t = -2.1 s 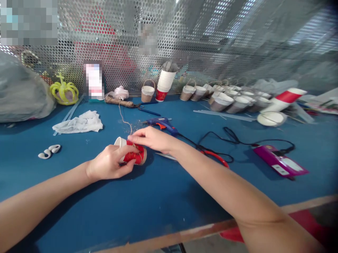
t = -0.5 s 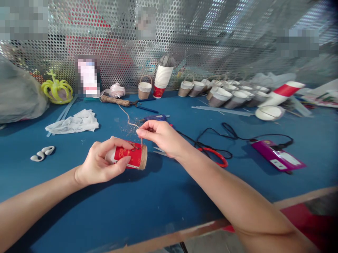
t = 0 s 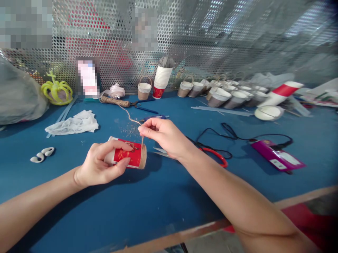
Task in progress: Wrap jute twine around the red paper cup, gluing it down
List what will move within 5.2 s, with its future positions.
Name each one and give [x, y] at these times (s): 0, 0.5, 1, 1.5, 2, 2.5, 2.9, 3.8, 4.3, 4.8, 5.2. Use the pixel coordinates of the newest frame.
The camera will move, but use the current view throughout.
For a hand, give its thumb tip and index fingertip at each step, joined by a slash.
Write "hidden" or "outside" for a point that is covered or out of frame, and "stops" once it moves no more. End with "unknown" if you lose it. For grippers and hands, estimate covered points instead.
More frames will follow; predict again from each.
red paper cup: [127, 154] [127, 155] [127, 155] [127, 155] [124, 146] [120, 144] [120, 144] [123, 139] [124, 146] [129, 153] [127, 152]
jute twine strand: [138, 124] [136, 128] [133, 130] [133, 131] [127, 125] [121, 121] stops
left hand: [127, 158]/[129, 152] [126, 159]/[129, 154] [128, 160]/[130, 156] [127, 160]/[130, 156] [124, 146]/[124, 140] [124, 135]/[120, 132] [122, 137]/[121, 134] [125, 143]/[124, 130] [129, 142]/[129, 131] [131, 155]/[135, 144] [131, 153]/[134, 142]
right hand: [137, 129]/[141, 132] [134, 134]/[138, 136] [131, 138]/[138, 139] [131, 138]/[137, 140] [137, 125]/[140, 136] [132, 144]/[136, 144] [135, 146]/[137, 146] [136, 131]/[140, 135] [139, 150]/[145, 150] [143, 136]/[133, 132] [160, 126]/[159, 125]

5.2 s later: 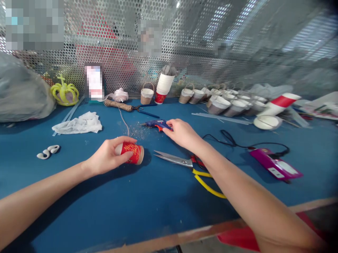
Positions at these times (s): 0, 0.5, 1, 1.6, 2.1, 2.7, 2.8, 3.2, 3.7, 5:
blue hot glue gun: [160, 125] [163, 126] [163, 126] [163, 126] [163, 126] [163, 115] [169, 115] [172, 136] [167, 145] [168, 149]
jute twine spool: [118, 105] [118, 105] [118, 105] [107, 115] [129, 109] stops
jute twine strand: [127, 126] [124, 129] [126, 119] [120, 128] stops
left hand: [133, 154]/[136, 144] [132, 157]/[137, 146] [132, 156]/[137, 147] [132, 156]/[137, 146] [132, 156]/[136, 147] [129, 153]/[133, 145] [129, 154]/[133, 145] [128, 151]/[131, 142] stops
right hand: [162, 130]/[161, 129] [132, 120]/[123, 132] [122, 84]/[118, 93] [112, 110]/[114, 109] [149, 112]/[151, 109] [164, 126]/[163, 123] [164, 126]/[165, 127] [165, 147]/[172, 153] [162, 153]/[169, 160] [162, 157]/[169, 158]

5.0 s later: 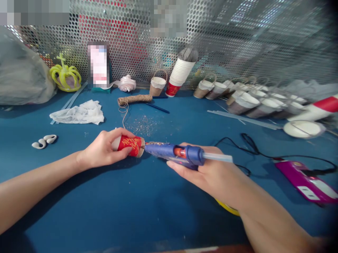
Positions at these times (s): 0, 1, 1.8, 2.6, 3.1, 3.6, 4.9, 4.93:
blue hot glue gun: [178, 154] [179, 147] [177, 143] [179, 152] [177, 143] [176, 143] [181, 150] [181, 150]
left hand: [130, 148]/[132, 139] [129, 152]/[134, 142] [130, 153]/[134, 143] [130, 149]/[132, 140] [130, 155]/[135, 145] [130, 155]/[137, 146] [129, 152]/[135, 142] [129, 152]/[135, 142]
right hand: [169, 162]/[179, 165] [173, 154]/[171, 160] [170, 151]/[174, 159] [173, 159]/[178, 169] [170, 151]/[174, 158] [168, 151]/[173, 156] [175, 157]/[184, 168] [176, 158]/[186, 170]

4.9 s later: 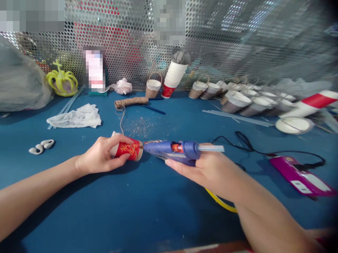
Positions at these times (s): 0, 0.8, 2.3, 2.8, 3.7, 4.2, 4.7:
red paper cup: [127, 149] [127, 149] [127, 152] [126, 154] stops
blue hot glue gun: [175, 150] [174, 149] [165, 122] [169, 125] stops
jute twine strand: [121, 123] [121, 123] [121, 123] [118, 124] [136, 124] [142, 122] [144, 121]
left hand: [126, 154]/[132, 143] [126, 153]/[131, 142] [128, 160]/[134, 152] [128, 162]/[134, 155] [128, 161]/[133, 147] [131, 158]/[131, 145] [131, 156]/[130, 145]
right hand: [171, 158]/[181, 169] [168, 157]/[182, 167] [162, 120]/[167, 128] [117, 136]/[122, 145] [138, 130]/[136, 126] [146, 128]/[145, 123] [149, 126]/[148, 122]

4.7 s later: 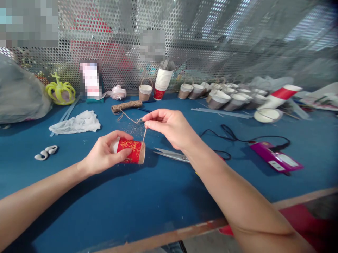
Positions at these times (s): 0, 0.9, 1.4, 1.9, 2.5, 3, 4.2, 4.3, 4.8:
jute twine strand: [140, 121] [138, 126] [140, 123] [137, 128] [136, 129] [133, 132] [123, 122] [123, 122] [131, 135]
left hand: [131, 150]/[130, 142] [129, 156]/[129, 149] [129, 156]/[129, 149] [129, 158]/[132, 150] [131, 160]/[134, 153] [133, 162]/[136, 156] [130, 143]/[132, 134] [131, 146]/[134, 134] [133, 158]/[139, 144]
right hand: [145, 123]/[143, 120] [142, 130]/[140, 128] [145, 126]/[143, 124] [142, 132]/[139, 130] [141, 136]/[138, 135] [138, 139]/[134, 137] [141, 142]/[146, 147] [144, 136]/[147, 141] [140, 142]/[143, 142]

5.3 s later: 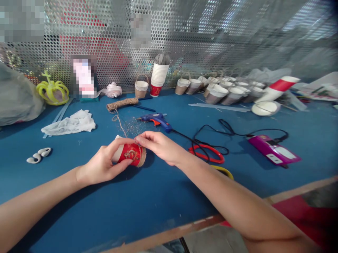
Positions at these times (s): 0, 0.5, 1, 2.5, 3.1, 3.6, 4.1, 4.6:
red paper cup: [130, 153] [129, 152] [129, 153] [125, 144] [125, 149] [125, 148] [121, 144] [121, 144]
blue hot glue gun: [157, 120] [157, 120] [157, 120] [157, 120] [157, 120] [155, 120] [163, 121] [159, 136]
jute twine strand: [126, 134] [135, 129] [136, 130] [121, 122] stops
left hand: [129, 159]/[134, 143] [130, 155]/[131, 140] [130, 157]/[132, 142] [127, 148]/[127, 132] [128, 148]/[130, 139] [129, 148]/[128, 142] [123, 144]/[124, 138] [125, 143]/[124, 137]
right hand: [134, 140]/[136, 144] [137, 139]/[141, 141] [136, 140]/[141, 142] [137, 141]/[141, 144] [156, 117]/[158, 122] [156, 122]/[157, 120] [159, 135]/[158, 134] [156, 147]/[168, 155]

